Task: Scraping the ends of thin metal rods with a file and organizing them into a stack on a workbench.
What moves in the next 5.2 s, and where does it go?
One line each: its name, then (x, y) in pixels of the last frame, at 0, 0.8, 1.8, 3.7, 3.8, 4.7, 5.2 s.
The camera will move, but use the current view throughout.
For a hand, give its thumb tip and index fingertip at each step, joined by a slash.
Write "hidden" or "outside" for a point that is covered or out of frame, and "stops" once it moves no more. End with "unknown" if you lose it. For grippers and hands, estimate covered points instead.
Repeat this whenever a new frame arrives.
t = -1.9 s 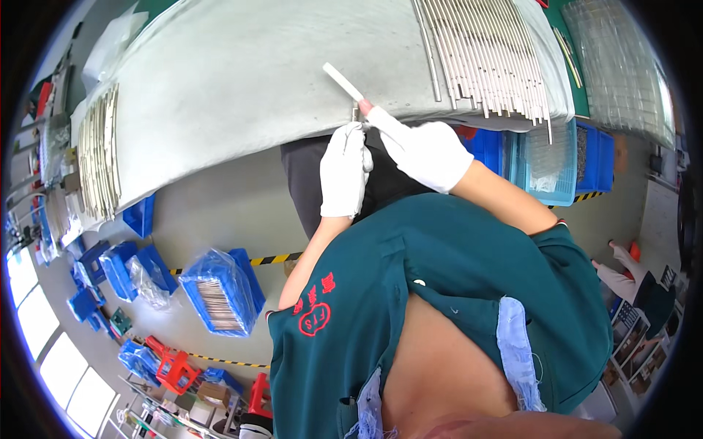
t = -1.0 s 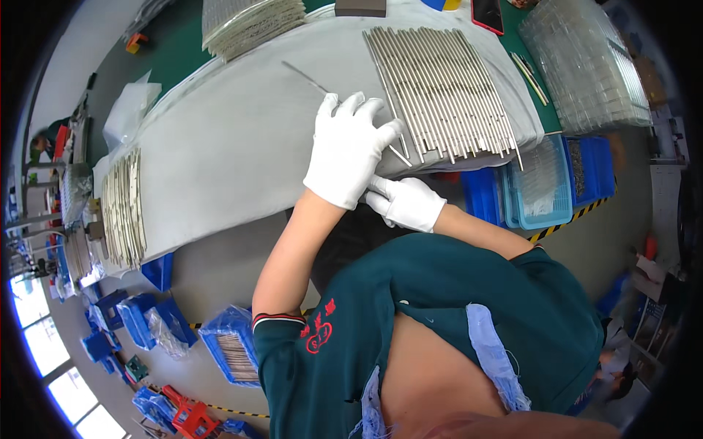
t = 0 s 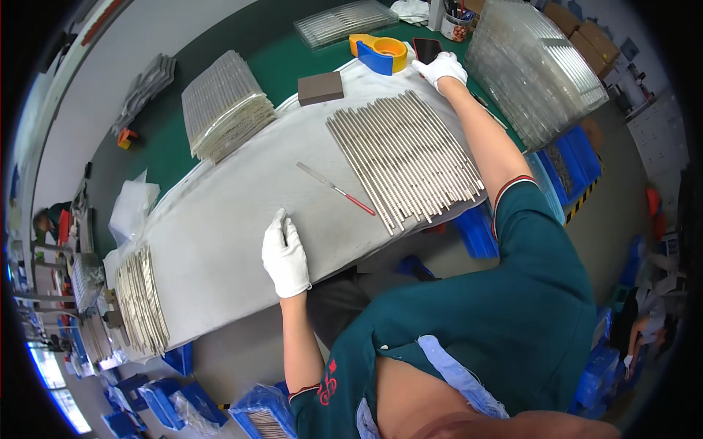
flat metal file with red handle: (336, 189) (336, 189) (325, 186) (360, 237) (360, 237) (369, 260) (347, 250)
thin metal rod: hidden hidden hidden (310, 295) (311, 298) (320, 310) (320, 312)
left hand: (288, 224)/(279, 213) (286, 229)/(277, 218) (167, 303)/(156, 306) (313, 281)/(313, 278) (315, 284)/(315, 281) (333, 280)/(327, 275) (333, 282)/(329, 277)
right hand: (410, 64)/(441, 56) (413, 64)/(442, 54) (340, 196)/(330, 184) (389, 257)/(364, 238) (390, 259)/(363, 237) (400, 268)/(371, 261) (378, 262)/(350, 253)

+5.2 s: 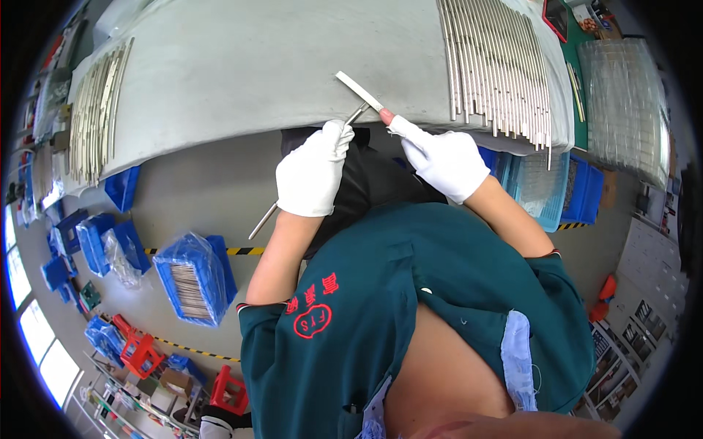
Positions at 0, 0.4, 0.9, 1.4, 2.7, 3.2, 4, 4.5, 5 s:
flat metal file with red handle: (381, 110) (391, 107) (392, 131) (378, 120) (390, 115) (379, 114) (383, 95) (384, 91) (382, 112)
thin metal rod: (310, 168) (314, 166) (313, 166) (319, 165) (346, 159) (352, 150) (355, 146) (354, 139) (394, 45)
left hand: (345, 138)/(342, 130) (347, 138)/(341, 132) (346, 139)/(340, 129) (347, 137)/(343, 130) (357, 132)/(369, 136) (362, 132)/(366, 137) (364, 133)/(370, 127) (363, 133)/(371, 130) (409, 85)/(430, 67)
right hand: (409, 143)/(385, 115) (416, 140)/(397, 111) (419, 156)/(393, 133) (409, 153)/(383, 126) (408, 145)/(395, 114) (402, 152)/(382, 112) (399, 137)/(388, 95) (403, 138)/(396, 121) (395, 149)/(392, 130)

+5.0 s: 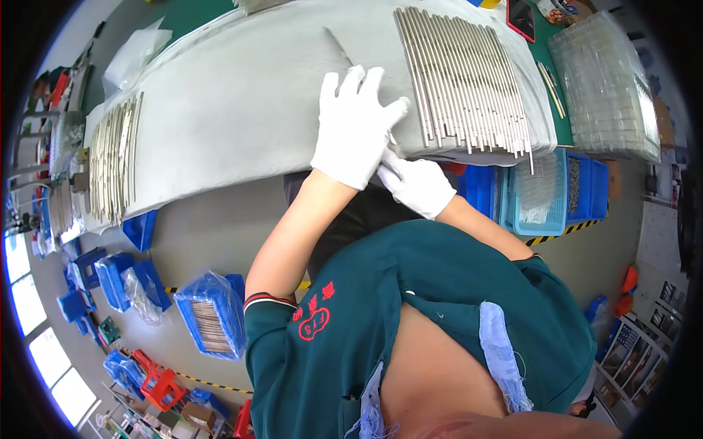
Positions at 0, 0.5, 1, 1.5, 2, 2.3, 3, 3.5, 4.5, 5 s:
flat metal file with red handle: (369, 146) (370, 167) (365, 98) (354, 106) stops
thin metal rod: (364, 88) (396, 76) (418, 68) (418, 68) (418, 68) (418, 68) (418, 68) (413, 71) (436, 76) (436, 76)
left hand: (385, 120)/(402, 100) (389, 100)/(401, 85) (340, 68)/(331, 40) (352, 107)/(344, 88) stops
right hand: (386, 178)/(382, 162) (379, 183)/(366, 159) (380, 130)/(370, 94) (456, 147)/(467, 95) (498, 170)/(508, 113) (466, 183)/(461, 114) (479, 101)/(475, 69) (430, 100)/(420, 62) (430, 14)/(435, 9) (410, 25)/(420, 10)

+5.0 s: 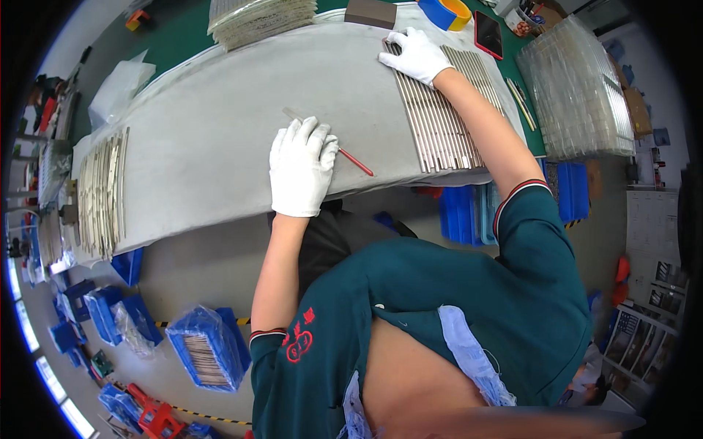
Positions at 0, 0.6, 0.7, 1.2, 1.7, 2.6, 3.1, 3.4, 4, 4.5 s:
flat metal file with red handle: (330, 144) (330, 144) (330, 144) (330, 144) (330, 144) (330, 144) (337, 143) (342, 137) (319, 137) (318, 136)
left hand: (332, 141)/(323, 129) (329, 140)/(322, 129) (329, 140)/(323, 128) (329, 141)/(322, 130) (332, 138)/(325, 126) (311, 127)/(302, 114) (129, 192)/(110, 195) (124, 197)/(106, 204) (131, 185)/(109, 192) (153, 171)/(128, 180)
right hand: (380, 55)/(389, 38) (403, 54)/(409, 39) (408, 53)/(413, 38) (437, 54)/(439, 42) (449, 52)/(456, 42) (392, 80)/(390, 57) (363, 145)/(355, 130) (367, 145)/(360, 132) (347, 145)/(330, 127) (347, 145)/(329, 127)

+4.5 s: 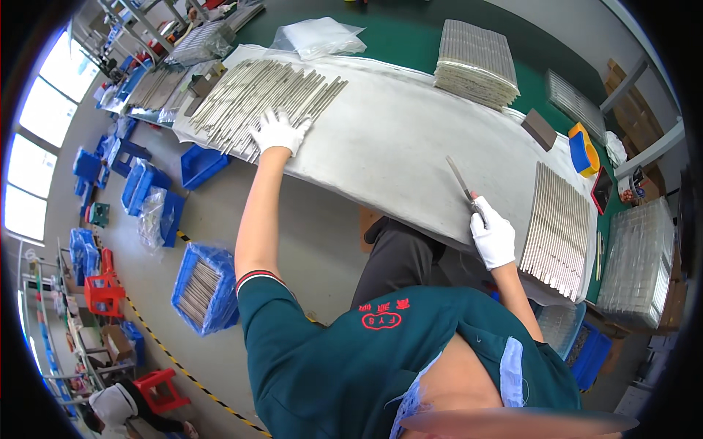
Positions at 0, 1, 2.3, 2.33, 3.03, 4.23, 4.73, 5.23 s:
flat metal file with red handle: (469, 195) (470, 197) (469, 198) (469, 199) (489, 224) (474, 238) stops
thin metal rod: (314, 119) (336, 128) (361, 137) (364, 140) (436, 248) (434, 254) stops
left hand: (310, 121)/(279, 109) (369, 119)/(355, 112) (371, 123)/(366, 126) (378, 126)/(373, 128) (445, 232)/(452, 249) (442, 242)/(449, 255) (432, 238)/(449, 255) (439, 239)/(454, 251)
right hand: (477, 216)/(473, 195) (476, 216)/(473, 192) (475, 215)/(472, 191) (475, 215)/(472, 191) (490, 247)/(492, 219) (473, 271)/(473, 244) stops

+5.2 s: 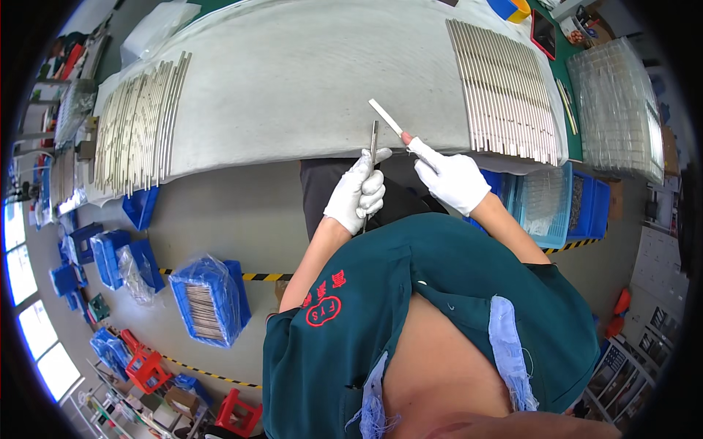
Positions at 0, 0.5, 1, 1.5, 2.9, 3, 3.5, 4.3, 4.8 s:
flat metal file with red handle: (402, 134) (388, 124) (392, 141) (387, 118) (410, 141) (408, 151) (394, 138) (405, 132) (407, 155)
thin metal rod: (369, 173) (371, 173) (370, 173) (372, 172) (352, 169) stops
left hand: (364, 151)/(389, 156) (367, 149)/(384, 156) (367, 152)/(383, 155) (369, 151)/(386, 155) (361, 152)/(373, 160) stops
right hand: (419, 167)/(406, 137) (410, 161)/(394, 128) (417, 170)/(393, 138) (405, 158)/(389, 125) (433, 170)/(415, 143) (433, 176)/(412, 150) (423, 165)/(398, 142) (429, 163)/(409, 139) (430, 176)/(406, 153)

